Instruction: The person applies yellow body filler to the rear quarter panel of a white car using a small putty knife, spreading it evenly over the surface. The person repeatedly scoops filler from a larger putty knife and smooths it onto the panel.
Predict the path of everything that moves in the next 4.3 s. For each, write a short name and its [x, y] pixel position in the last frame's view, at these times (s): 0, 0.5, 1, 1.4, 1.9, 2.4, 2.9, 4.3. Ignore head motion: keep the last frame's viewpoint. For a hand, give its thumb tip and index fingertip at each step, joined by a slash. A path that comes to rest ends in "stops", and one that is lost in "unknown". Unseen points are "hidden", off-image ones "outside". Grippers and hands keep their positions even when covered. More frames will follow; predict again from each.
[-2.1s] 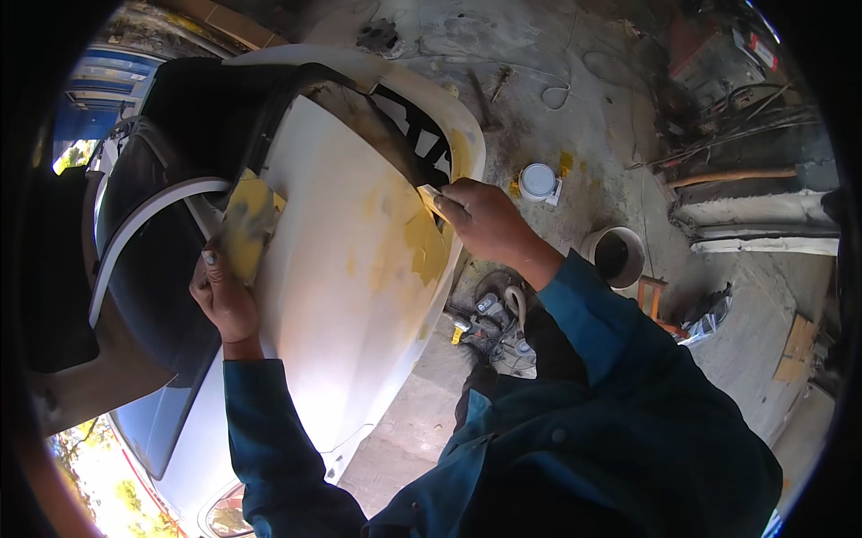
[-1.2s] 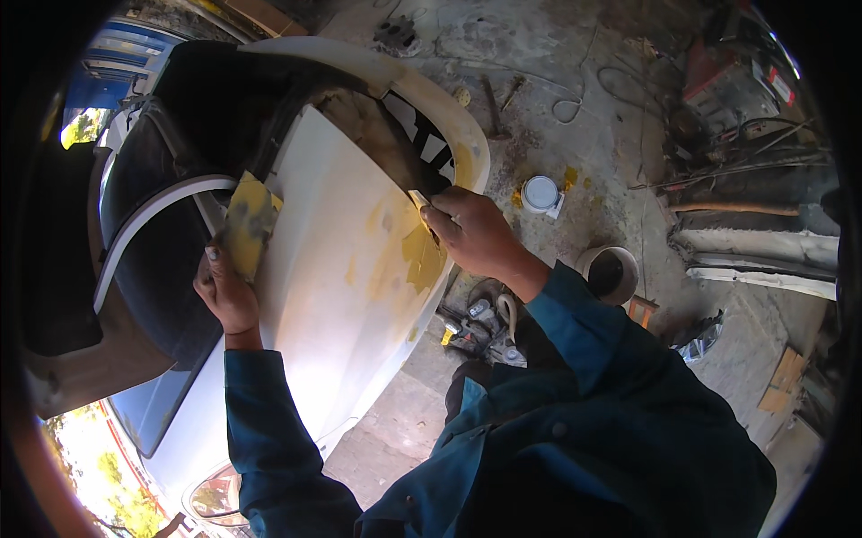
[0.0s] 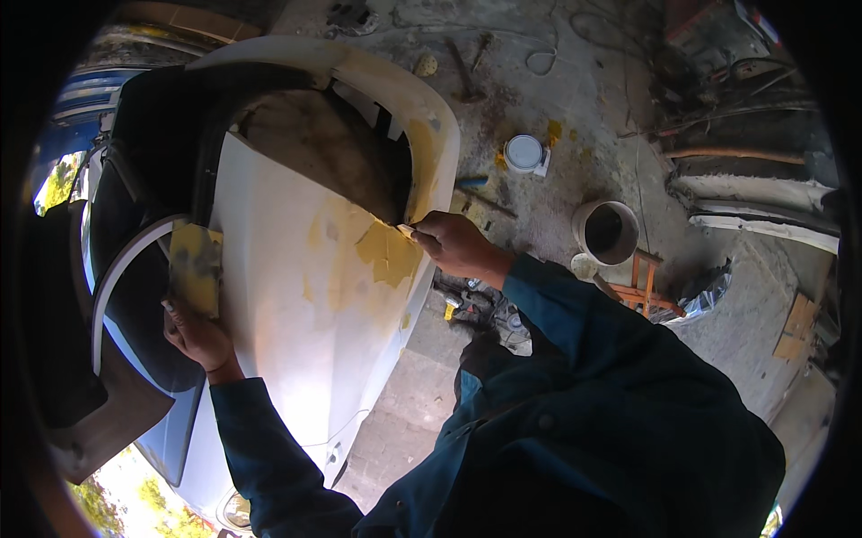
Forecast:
large filler-smeared metal putty blade: [195, 269] [199, 266] [197, 269] [200, 262] [205, 249] stops
small metal putty spreader: [408, 231] [395, 218] [417, 238] [401, 237] [364, 264] [413, 246] [390, 255] [417, 249]
left hand: [162, 303]/[186, 277] [165, 302]/[192, 282] [161, 302]/[189, 277] [165, 294]/[195, 272] [173, 276]/[203, 250] [167, 278]/[196, 251] stops
right hand: [414, 237]/[418, 237] [404, 224]/[409, 225] [430, 234]/[428, 237] [402, 250]/[401, 236] [369, 286]/[368, 262] [418, 257]/[421, 243] [388, 274]/[399, 248] [422, 251]/[422, 244]

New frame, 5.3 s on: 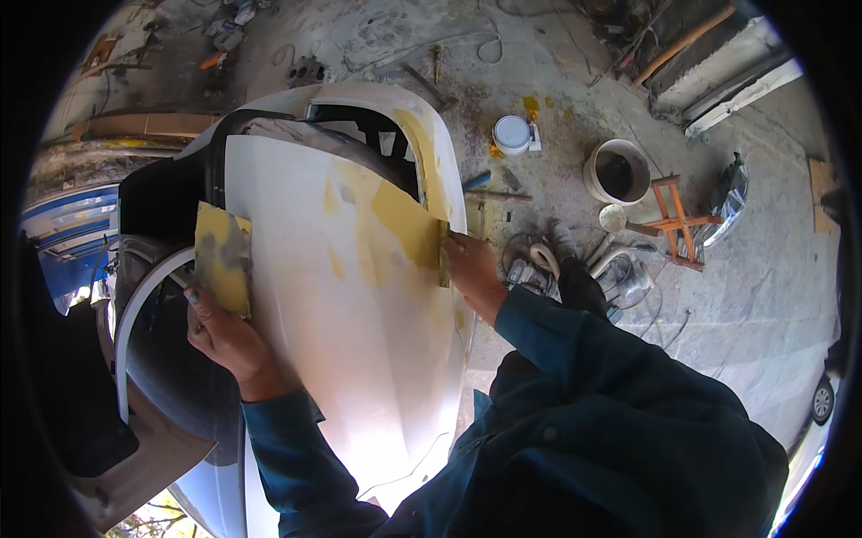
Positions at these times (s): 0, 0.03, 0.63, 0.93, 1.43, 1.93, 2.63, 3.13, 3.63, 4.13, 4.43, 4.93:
small metal putty spreader: [443, 253] [442, 251] [396, 220] [467, 231] [456, 262] [430, 257] [466, 270] [451, 272] [463, 278] [446, 296] [456, 278] [426, 281]
left hand: [185, 291]/[218, 273] [185, 291]/[218, 272] [187, 289]/[220, 268] [186, 292]/[218, 273] [185, 292]/[213, 274] [188, 293]/[216, 270] [183, 289]/[211, 270] [184, 290]/[211, 271] [181, 290]/[208, 272] [179, 292]/[207, 274] [180, 291]/[205, 272] [185, 301]/[199, 283]
right hand: [444, 241]/[443, 241] [442, 239]/[441, 239] [400, 219]/[399, 208] [476, 226]/[469, 226] [464, 255]/[460, 262] [437, 255]/[435, 257] [477, 264]/[469, 266] [455, 276]/[449, 277] [469, 279]/[463, 284] [460, 298]/[455, 299] [462, 278]/[454, 281] [441, 277]/[427, 276]

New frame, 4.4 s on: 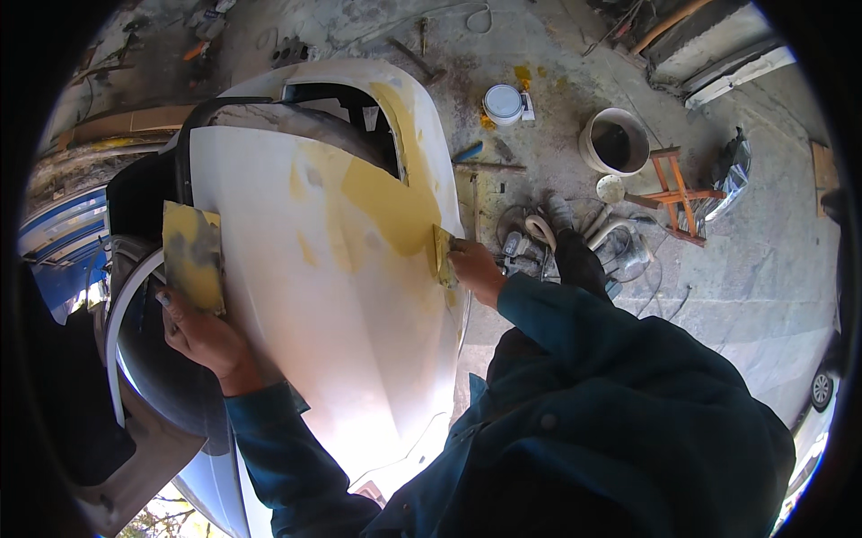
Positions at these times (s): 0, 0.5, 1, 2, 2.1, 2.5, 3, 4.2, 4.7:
large filler-smeared metal putty blade: [193, 256] [193, 263] [415, 288] [428, 267] [430, 266] [190, 270] [194, 247] stops
small metal putty spreader: [444, 256] [406, 263] [431, 179] [473, 252] [470, 252] [385, 174] [353, 165] [348, 186] [339, 152]
left hand: [160, 295]/[185, 272] [168, 303]/[182, 282] [362, 323]/[388, 277] [443, 310]/[427, 275] [445, 307]/[430, 275] [177, 316]/[207, 287] [170, 277]/[206, 263] stops
right hand: [450, 255]/[442, 259] [421, 258]/[408, 257] [471, 195]/[437, 184] [498, 243]/[483, 247] [497, 240]/[483, 237] [410, 179]/[401, 167] [374, 180]/[354, 151] [377, 212]/[342, 187] [370, 175]/[331, 151]

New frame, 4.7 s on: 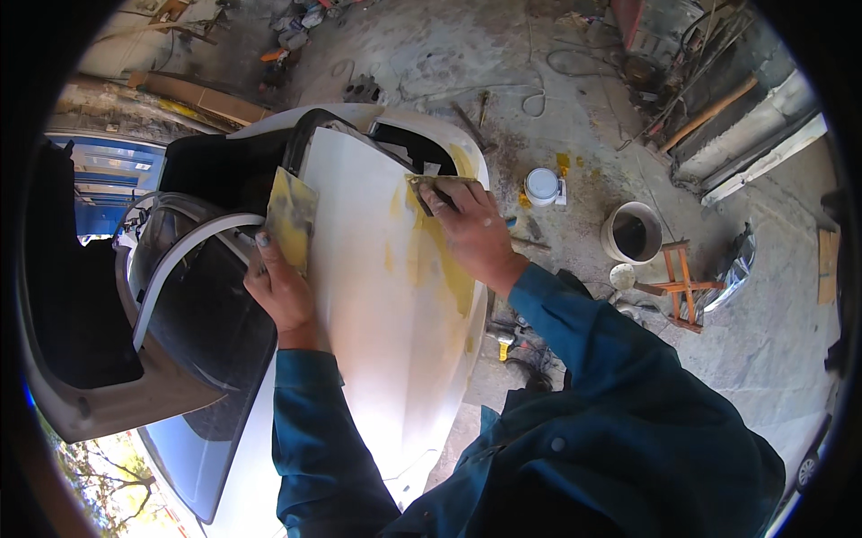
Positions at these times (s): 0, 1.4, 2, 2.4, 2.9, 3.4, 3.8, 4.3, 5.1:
large filler-smeared metal putty blade: [290, 219] [290, 221] [286, 226] [284, 229] [282, 231] [275, 236] stops
small metal putty spreader: [431, 190] [444, 210] [446, 183] [442, 198] [464, 212] [471, 234] [465, 230] [457, 214] [495, 250]
left hand: [262, 233]/[290, 234] [261, 234]/[285, 230] [255, 243]/[282, 242] [252, 247]/[282, 261] [247, 249]/[277, 257] [241, 254]/[272, 265] [240, 255]/[271, 273] [243, 253]/[274, 263] [238, 257]/[267, 256]
right hand: [449, 216]/[426, 187] [464, 233]/[450, 206] [471, 200]/[457, 183] [465, 212]/[445, 193] [488, 223]/[473, 213] [485, 236]/[475, 233] [479, 232]/[476, 235] [468, 214]/[463, 217] [504, 243]/[500, 248]

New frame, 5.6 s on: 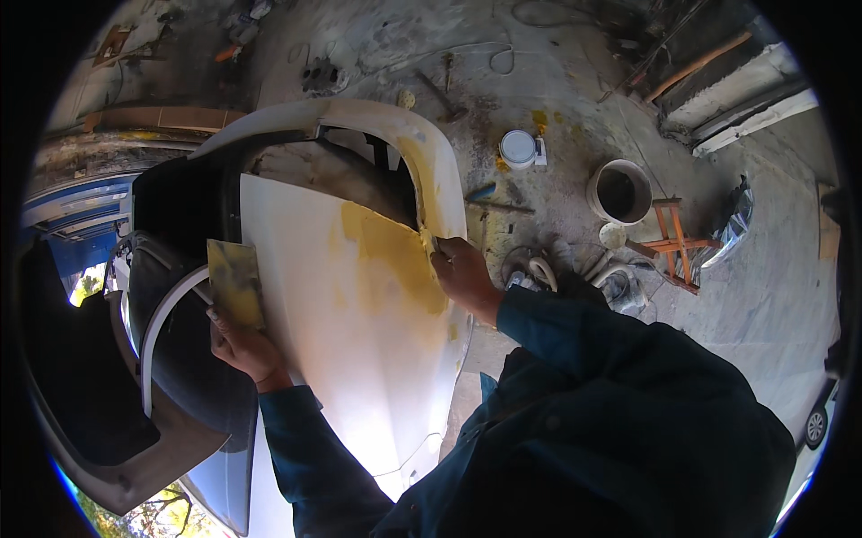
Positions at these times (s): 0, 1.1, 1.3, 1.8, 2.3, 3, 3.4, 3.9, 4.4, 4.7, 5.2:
large filler-smeared metal putty blade: [236, 284] [240, 277] [235, 281] [234, 279] [234, 278] [445, 367] [414, 380] [448, 376] [230, 266] [232, 273] [236, 271]
small metal putty spreader: [430, 245] [419, 247] [398, 255] [449, 258] [422, 255] [461, 347] [488, 360] [476, 375] [459, 267] [444, 271] [428, 259]
left hand: [209, 311]/[234, 292] [213, 305]/[234, 281] [211, 305]/[231, 283] [207, 307]/[230, 286] [208, 309]/[230, 286] [407, 375]/[430, 354] [380, 399]/[406, 381] [441, 393]/[445, 374] [209, 303]/[235, 275] stops
right hand: [435, 255]/[436, 249] [420, 261]/[422, 250] [405, 273]/[405, 256] [453, 260]/[453, 259] [425, 272]/[426, 261] [483, 366]/[467, 342] [507, 373]/[498, 361] [499, 372]/[492, 362] [465, 266]/[458, 268] [451, 264]/[447, 266] [429, 253]/[427, 249]

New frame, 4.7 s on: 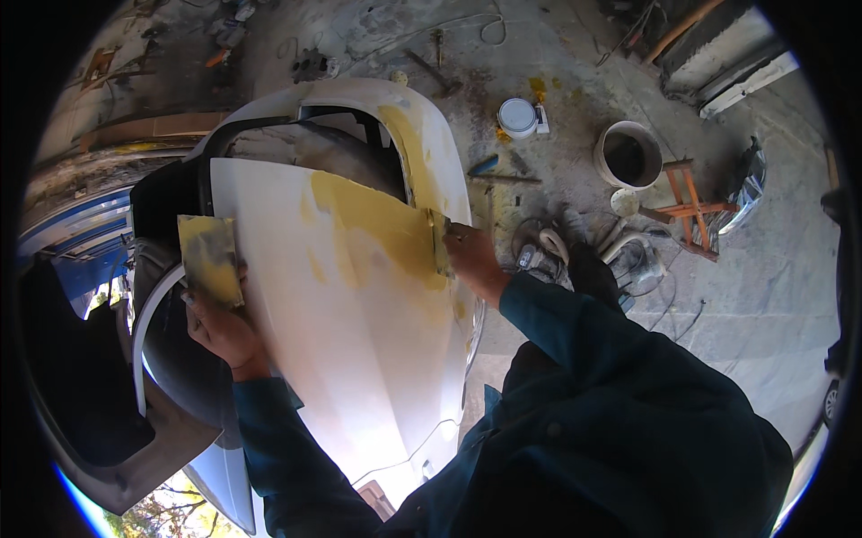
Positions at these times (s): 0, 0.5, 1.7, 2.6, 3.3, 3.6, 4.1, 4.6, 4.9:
large filler-smeared metal putty blade: [210, 260] [213, 257] [213, 279] [214, 276] [214, 280] [216, 274] [217, 270] [214, 272] [212, 279]
small metal putty spreader: [442, 243] [420, 230] [429, 205] [370, 176] [416, 200] [390, 189] [383, 149] [416, 189] [425, 197]
left hand: [183, 292]/[216, 265] [186, 292]/[220, 265] [189, 315]/[215, 293] [192, 312]/[214, 287] [189, 315]/[211, 290] [192, 311]/[215, 285] [194, 310]/[224, 292] [190, 310]/[217, 289] [191, 314]/[209, 291]
right hand: [448, 235]/[445, 238] [420, 222]/[419, 219] [443, 204]/[440, 203] [390, 170]/[396, 171] [433, 201]/[429, 197] [402, 191]/[405, 186] [393, 143]/[387, 140] [437, 190]/[433, 186] [444, 200]/[441, 195]

